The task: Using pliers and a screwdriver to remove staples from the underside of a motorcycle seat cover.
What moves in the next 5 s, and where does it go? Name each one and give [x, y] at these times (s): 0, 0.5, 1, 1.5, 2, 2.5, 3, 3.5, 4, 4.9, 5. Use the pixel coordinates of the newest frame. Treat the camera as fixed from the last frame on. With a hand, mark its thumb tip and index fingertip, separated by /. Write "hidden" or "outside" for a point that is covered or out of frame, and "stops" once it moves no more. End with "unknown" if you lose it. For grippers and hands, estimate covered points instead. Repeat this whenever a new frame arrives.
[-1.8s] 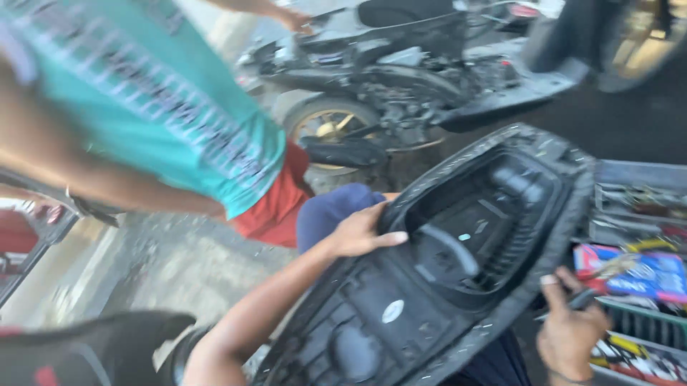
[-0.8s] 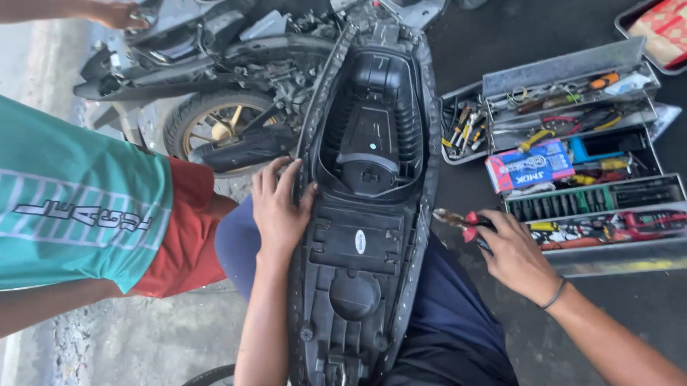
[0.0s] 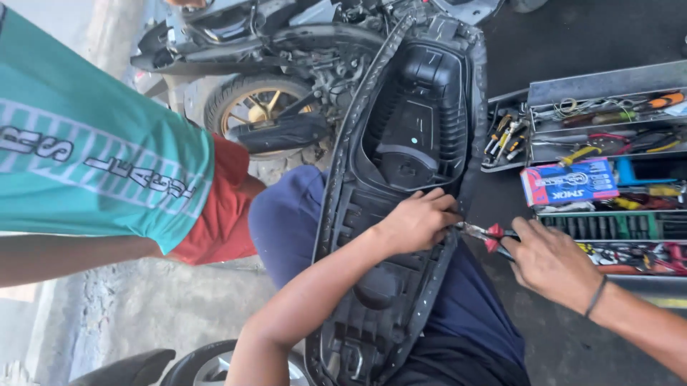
red and black handled pliers: [493, 237] [477, 250] [524, 256] [493, 247] [479, 237] [526, 250] [475, 244] [514, 251] [481, 261] [525, 259] [507, 264]
left hand: [441, 231]/[460, 221] [449, 236]/[455, 220] [446, 230]/[451, 219] [441, 239]/[447, 232] [435, 237]/[441, 228] [428, 253]/[436, 246] [427, 253]/[442, 234] [425, 263]/[433, 257] [425, 265]/[439, 256] [420, 274]/[434, 265] [422, 270]/[438, 261]
right hand: [514, 263]/[513, 249] [470, 260]/[477, 257] [530, 279]/[526, 264] [527, 266]/[511, 253] [500, 243]/[505, 240] [569, 273]/[538, 253] [497, 250]/[497, 243] [569, 266]/[521, 249] [512, 269]/[508, 263] [579, 282]/[536, 257] [557, 275]/[512, 260]

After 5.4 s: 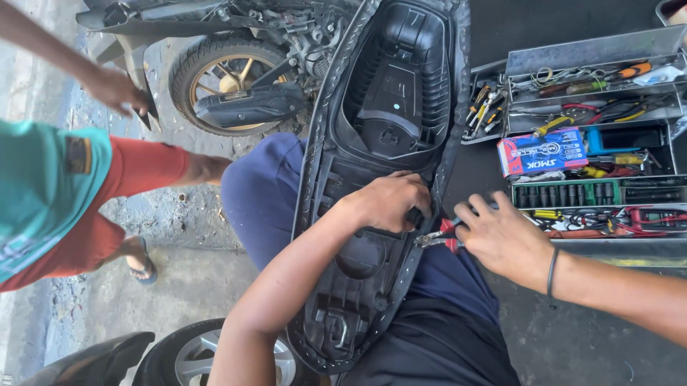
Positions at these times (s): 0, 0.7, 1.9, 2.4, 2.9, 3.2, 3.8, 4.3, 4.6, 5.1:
black motorcycle seat: [380, 172] [379, 175] [378, 172] [378, 172] [391, 171] [388, 163] [376, 169] [388, 167] [378, 161] [363, 160]
red and black handled pliers: [448, 236] [462, 255] [503, 259] [492, 235] [468, 192] [469, 174] [467, 176] [505, 203] [459, 201] [454, 176]
left hand: [410, 229]/[429, 216] [411, 240]/[412, 238] [407, 222]/[411, 223] [388, 222]/[386, 212] [391, 218]/[394, 212] [398, 215]/[395, 204] [405, 206]/[412, 192] [353, 132]/[335, 114] [309, 99]/[298, 100] [284, 81]/[295, 94]
right hand: [477, 237]/[468, 233] [503, 259]/[475, 249] [528, 281]/[502, 259] [487, 255]/[477, 239] [436, 209]/[446, 212] [435, 197]/[452, 198] [436, 198]/[453, 203] [469, 223]/[474, 221] [429, 226]/[445, 229] [430, 205]/[445, 205]

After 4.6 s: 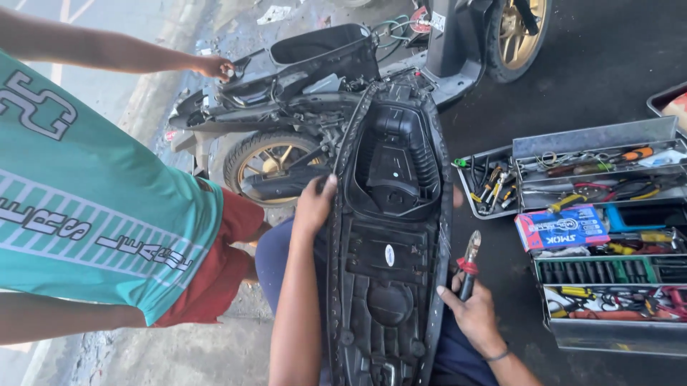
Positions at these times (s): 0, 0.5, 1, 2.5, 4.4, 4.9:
black motorcycle seat: [391, 227] [379, 226] [373, 228] [375, 231] [379, 217] [382, 217]
red and black handled pliers: [468, 266] [462, 243] [485, 287] [481, 297] hidden hidden
left hand: [334, 177]/[326, 177] [316, 163]/[324, 172] [311, 173]/[317, 183] [310, 181]/[318, 194] [313, 174]/[317, 181] [315, 174]/[320, 183]
right hand: [441, 289]/[456, 293] [442, 270]/[455, 270] [515, 300]/[497, 290] [508, 304]/[501, 294] unknown

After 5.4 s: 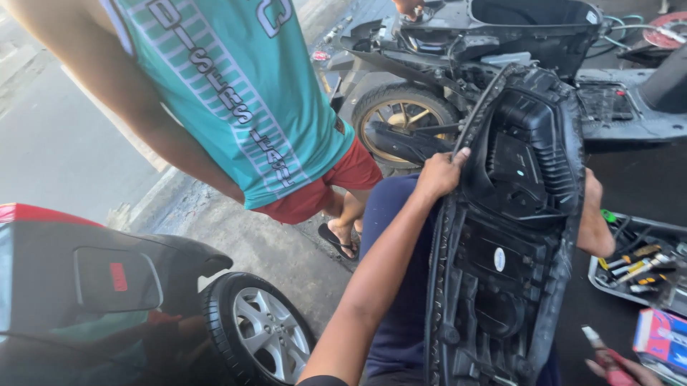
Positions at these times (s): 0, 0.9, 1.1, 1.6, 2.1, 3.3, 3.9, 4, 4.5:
black motorcycle seat: [510, 228] [500, 241] [500, 238] [497, 240] [500, 238] [501, 243] [493, 242] [491, 243] [481, 243]
red and black handled pliers: [612, 365] outside outside outside outside outside outside outside outside
left hand: [465, 156]/[461, 162] [469, 151]/[450, 174] [467, 153]/[450, 177] [465, 152]/[451, 176] [465, 151]/[451, 176] [469, 157]/[461, 176] [459, 157]/[443, 179] [460, 156]/[443, 178] [447, 160]/[441, 178]
right hand: [643, 384]/[625, 344] outside outside outside outside outside outside outside/[588, 376] outside

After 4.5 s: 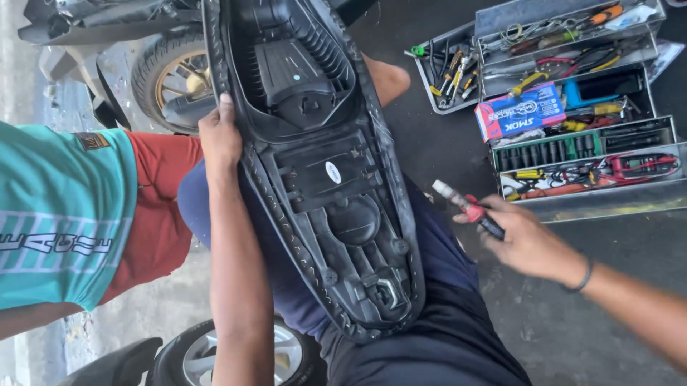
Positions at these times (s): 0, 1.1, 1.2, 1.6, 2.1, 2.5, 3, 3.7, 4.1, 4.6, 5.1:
black motorcycle seat: [319, 147] [334, 137] [348, 143] [359, 182] [348, 192] [324, 185] [325, 180] [321, 182] [321, 182] [308, 186] [306, 185]
red and black handled pliers: [472, 210] [460, 166] [485, 162] [501, 166] [511, 159] [533, 230] [527, 218] [523, 223] [518, 222] [537, 215] [520, 226]
left hand: [225, 96]/[240, 116] [233, 89]/[249, 107] [241, 104]/[256, 114] [264, 186]/[281, 197] [427, 202]/[453, 173] [429, 186]/[445, 178] [439, 192]/[457, 181] [440, 205]/[453, 198] [440, 207]/[453, 199] [426, 200]/[438, 192] [430, 202]/[436, 190]
right hand: [477, 239]/[471, 228] [435, 200]/[456, 200] [456, 193]/[481, 194] [477, 199]/[501, 196] [481, 185]/[489, 188] [557, 255]/[541, 229] [571, 224]/[548, 210] [561, 219]/[539, 204] [556, 215]/[547, 215] [587, 232]/[546, 211] [561, 227]/[542, 220]

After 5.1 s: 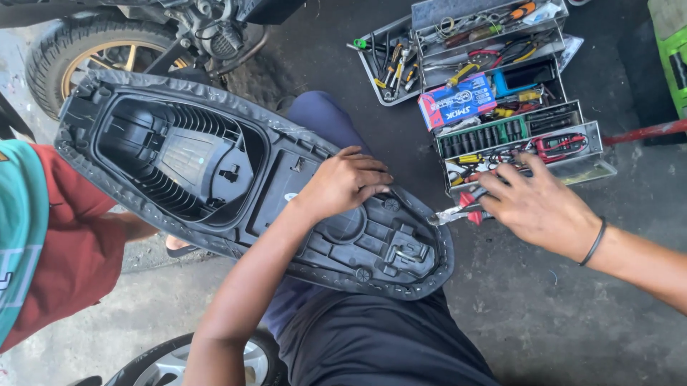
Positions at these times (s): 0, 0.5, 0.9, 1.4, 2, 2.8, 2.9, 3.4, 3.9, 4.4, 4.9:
red and black handled pliers: [470, 208] [486, 219] [478, 214] [481, 205] [476, 227] [484, 233] [486, 235] [486, 238] [485, 241] [488, 246] [481, 254]
left hand: [387, 191]/[392, 179] [398, 193]/[406, 188] [404, 196]/[410, 194] [399, 197]/[408, 193] stops
right hand: [505, 205]/[489, 200] [530, 226]/[493, 211] [510, 217]/[486, 198] [514, 220]/[497, 210] [511, 226]/[501, 222] [516, 236]/[507, 228] [522, 238]/[513, 232] [520, 244]/[509, 231] [521, 243]/[510, 240] [525, 253]/[506, 238] [509, 256]/[515, 255]

